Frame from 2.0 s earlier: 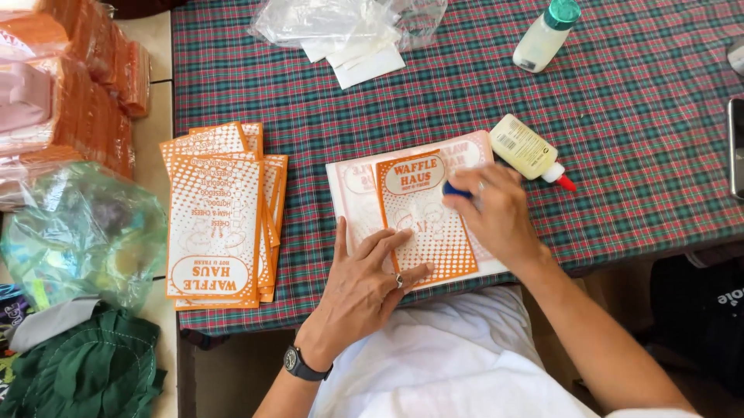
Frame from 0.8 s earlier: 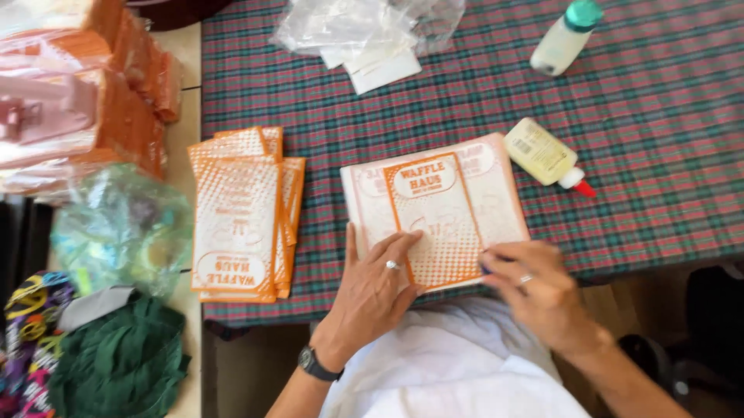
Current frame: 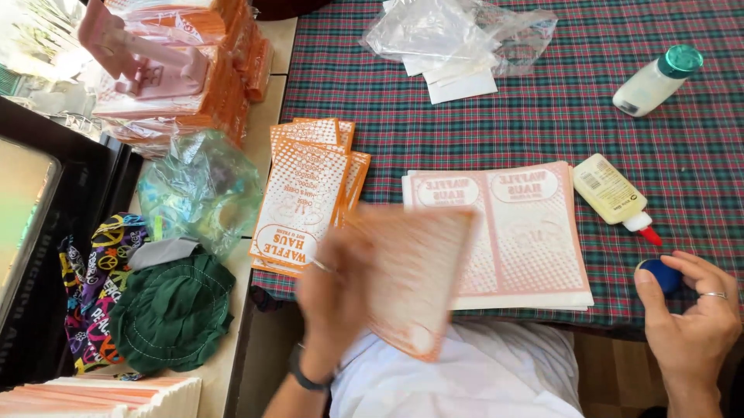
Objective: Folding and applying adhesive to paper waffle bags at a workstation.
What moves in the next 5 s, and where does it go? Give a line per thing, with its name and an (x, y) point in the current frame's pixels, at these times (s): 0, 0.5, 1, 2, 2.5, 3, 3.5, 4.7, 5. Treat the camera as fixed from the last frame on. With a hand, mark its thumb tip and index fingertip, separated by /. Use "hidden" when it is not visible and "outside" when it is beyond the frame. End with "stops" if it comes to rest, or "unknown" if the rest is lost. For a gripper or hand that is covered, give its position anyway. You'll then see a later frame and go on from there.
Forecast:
folded orange Waffle Haus paper bag: (407, 276) (304, 178) (306, 187) stops
stack of unfolded printed bag sheets: (496, 237) (496, 237) (497, 232) (531, 210) (536, 231) (532, 246) (531, 235) (484, 236) (484, 238)
left hand: (355, 254)/(367, 263) (339, 175)/(323, 155) (433, 238)/(399, 207) (433, 239)/(421, 215) (454, 242)/(451, 230) (460, 241)/(458, 234) (460, 237)/(456, 230) (478, 301)/(473, 300) (474, 294)/(471, 304)
right hand: (642, 272)/(665, 260) (593, 280)/(602, 262) (573, 265)/(591, 242) (562, 272)/(590, 250) (551, 261)/(572, 243) (536, 250)/(551, 246) (537, 255)/(548, 250) (551, 285)/(555, 278) (552, 287)/(557, 269)

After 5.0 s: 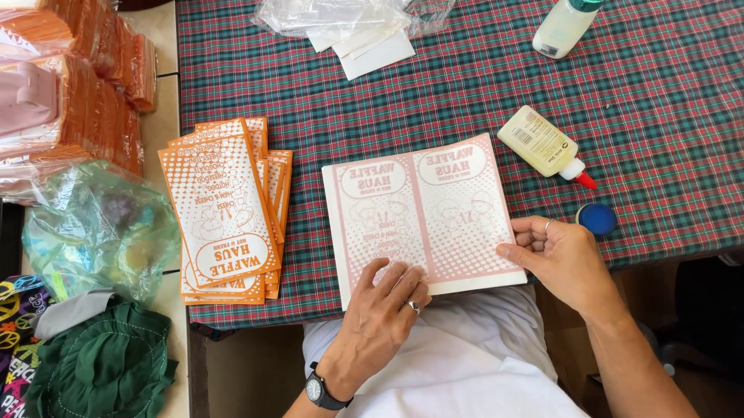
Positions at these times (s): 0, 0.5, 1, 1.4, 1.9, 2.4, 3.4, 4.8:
left hand: (420, 283)/(418, 294) (418, 285)/(420, 294) (424, 286)/(422, 289) (428, 287)/(421, 287) (428, 289)/(423, 288) (428, 287)/(426, 285) (427, 284)/(424, 285) (367, 308)/(356, 291)
right hand: (500, 252)/(503, 231) (467, 286)/(465, 283) (452, 285)/(452, 283) (452, 286)/(450, 282) (453, 284)/(449, 280) (453, 287)/(449, 279) (448, 296)/(449, 280) (444, 282)/(446, 286)

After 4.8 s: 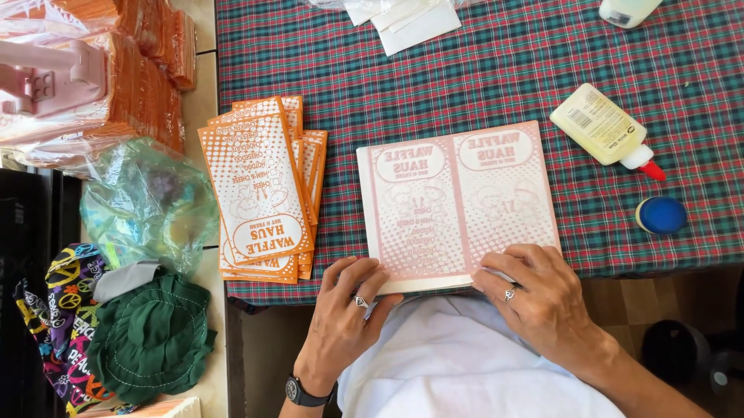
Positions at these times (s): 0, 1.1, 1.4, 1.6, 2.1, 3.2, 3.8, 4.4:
left hand: (397, 294)/(387, 276) (385, 294)/(381, 277) (385, 294)/(381, 277) (384, 294)/(382, 278) (393, 299)/(384, 280) (391, 288)/(383, 280) (385, 273)/(376, 274) (388, 271)/(377, 276)
right hand: (480, 273)/(482, 277) (476, 274)/(478, 275) (476, 274)/(477, 274) (476, 275)/(476, 274) (475, 276)/(478, 274) (474, 272)/(477, 269) (474, 265)/(485, 265) (476, 264)/(483, 259)

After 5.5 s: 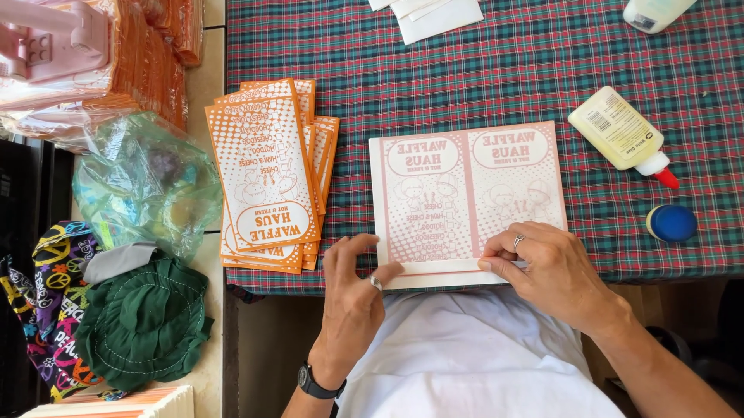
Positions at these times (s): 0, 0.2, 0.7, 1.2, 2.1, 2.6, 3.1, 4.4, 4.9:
small round jar with blue lid: (672, 223) (672, 223) (672, 223) (672, 223) (672, 223) (672, 223) (672, 223) (557, 269) (514, 269)
left hand: (358, 274)/(396, 266) (404, 276)/(408, 267) (402, 303)/(417, 268) (454, 321)/(462, 266) (456, 322)/(499, 266) (455, 323)/(499, 265) (456, 323)/(501, 265) (426, 291)/(497, 264) (433, 292)/(494, 262)
right hand: (483, 264)/(490, 256) (483, 264)/(488, 254) (483, 261)/(491, 257) (482, 261)/(493, 259) (504, 261)/(514, 260) (531, 264)/(535, 259) (542, 259)/(544, 253) (545, 286)/(546, 264) (507, 287)/(503, 268)

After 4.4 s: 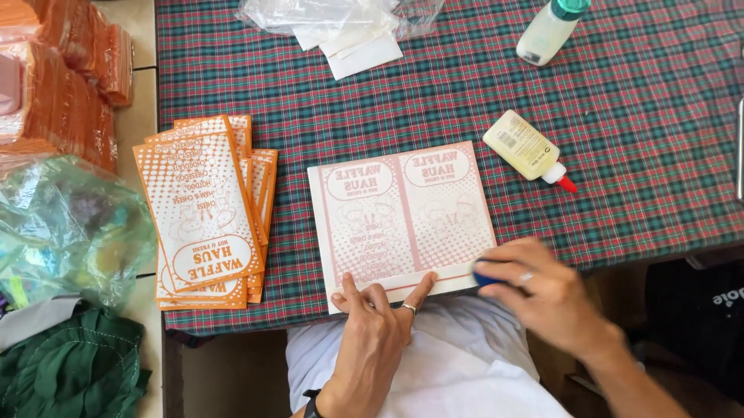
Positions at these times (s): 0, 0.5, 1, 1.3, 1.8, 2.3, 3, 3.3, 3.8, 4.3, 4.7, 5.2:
small round jar with blue lid: (488, 273) (452, 277) (462, 275) (415, 286) (379, 285) (366, 285) (331, 284) (355, 278) (320, 279) (287, 280) stops
left hand: (375, 308)/(437, 275) (381, 308)/(435, 272) (382, 313)/(431, 278) (394, 331)/(392, 282) (392, 332)/(371, 280) (395, 332)/(375, 283) (340, 304)/(334, 297) (367, 302)/(358, 293) (296, 300)/(308, 268) (332, 300)/(332, 310) (350, 295)/(345, 301) (335, 290)/(341, 275)
right hand: (479, 290)/(476, 269) (446, 295)/(440, 277) (462, 294)/(452, 274) (410, 306)/(400, 285) (377, 304)/(379, 267) (377, 287)/(359, 254) (409, 296)/(404, 285) (408, 300)/(405, 286) (412, 302)/(406, 288) (411, 300)/(409, 288) (415, 273)/(404, 288) (433, 273)/(427, 267)

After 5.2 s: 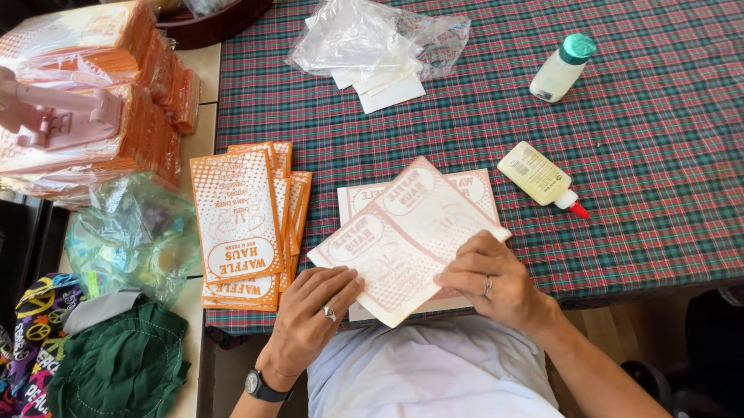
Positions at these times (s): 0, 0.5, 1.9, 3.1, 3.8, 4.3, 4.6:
printed bag sheet with folded edge: (407, 238) (416, 220) (421, 229) stops
left hand: (354, 293)/(361, 280) (433, 281)/(423, 310) (478, 289)/(466, 292) (475, 284)/(462, 293) (473, 285)/(466, 275) stops
right hand: (442, 282)/(436, 276) (487, 278)/(486, 275) (499, 294)/(501, 292) (492, 289)/(504, 293) (519, 307)/(508, 309) (514, 285)/(513, 276) (491, 287)/(501, 286)

